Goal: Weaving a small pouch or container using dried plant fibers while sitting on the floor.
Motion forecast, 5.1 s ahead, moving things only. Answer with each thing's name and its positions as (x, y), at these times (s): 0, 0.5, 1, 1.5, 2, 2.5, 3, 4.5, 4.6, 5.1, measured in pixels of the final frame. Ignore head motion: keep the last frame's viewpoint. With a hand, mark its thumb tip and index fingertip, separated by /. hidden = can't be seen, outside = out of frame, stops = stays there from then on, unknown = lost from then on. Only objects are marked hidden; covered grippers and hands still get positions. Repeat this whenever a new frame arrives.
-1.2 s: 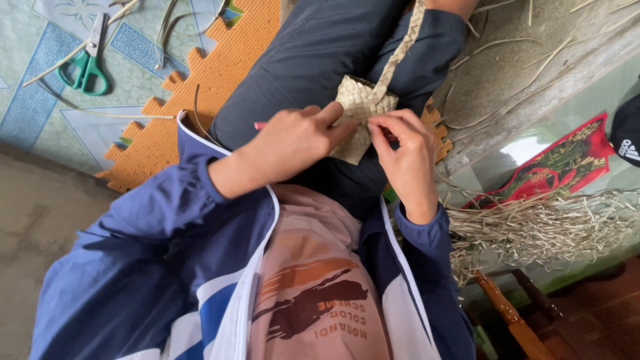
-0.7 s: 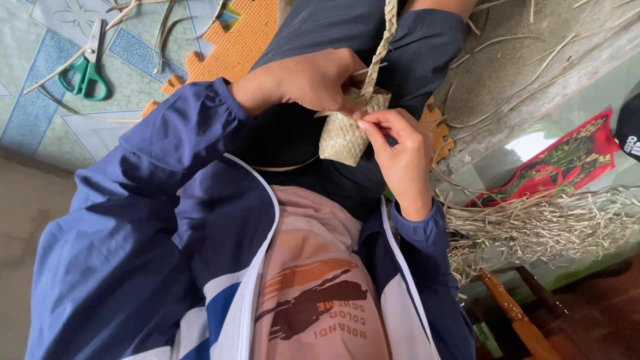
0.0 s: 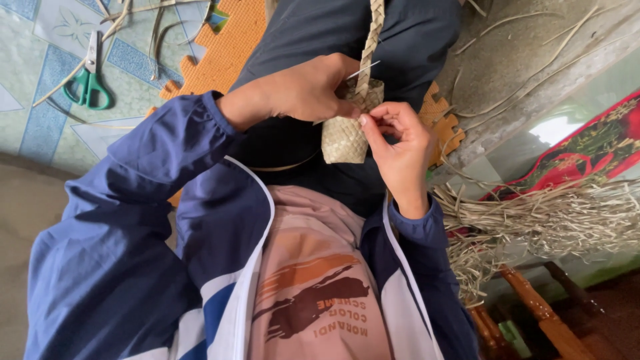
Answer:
small woven pouch with braided strap: (350, 124) (353, 125) (355, 123) (353, 124) (360, 116) (361, 118) (358, 118) (372, 103) stops
pink-handled metal weaving tool: (352, 75) (353, 74) (352, 72) (353, 76) (350, 69) (351, 78) (347, 73) (334, 101) (334, 95) (346, 82)
left hand: (352, 118)/(356, 103) (355, 115)/(360, 102) (356, 113)/(354, 100) (358, 114)/(361, 101) (356, 108)/(366, 90) (361, 111)/(360, 99) (360, 108)/(366, 96) (354, 108)/(350, 105) (355, 109)/(351, 106) (354, 99)/(355, 94)
right hand: (362, 121)/(371, 117) (363, 122)/(370, 121) (369, 126)/(371, 115) (368, 124)/(366, 115) (366, 141)/(371, 131) (374, 132)/(374, 126) (367, 136)/(368, 133) (365, 113)/(386, 70) (366, 116)/(390, 75) (376, 111)/(388, 120)

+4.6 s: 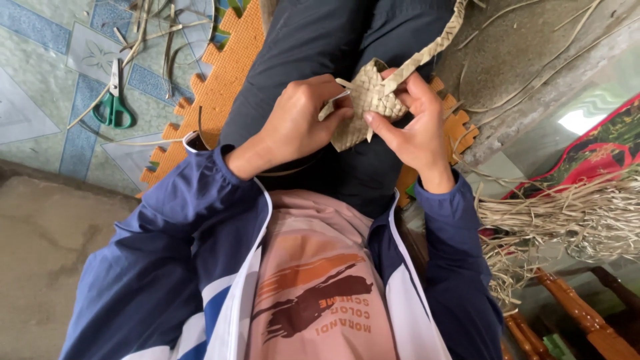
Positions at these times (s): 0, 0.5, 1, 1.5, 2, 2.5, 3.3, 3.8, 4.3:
pink-handled metal weaving tool: (328, 101) (337, 87) (331, 78) (336, 136) (346, 112) (294, 116) (299, 131) (301, 115) (309, 98)
left hand: (349, 112)/(345, 109) (347, 103)/(347, 98) (361, 111)/(347, 103) (357, 139)/(352, 131) (367, 125)/(355, 104) (332, 122)/(344, 111) (341, 129)/(342, 131) (340, 123)/(348, 116) (356, 117)/(350, 117)
right hand: (362, 118)/(381, 76) (372, 112)/(386, 120) (376, 113)/(383, 112) (378, 102)/(418, 88) (373, 112)/(416, 82) (383, 122)/(394, 64) (379, 126)/(396, 66) (383, 127)/(399, 68) (408, 107)/(469, 75)

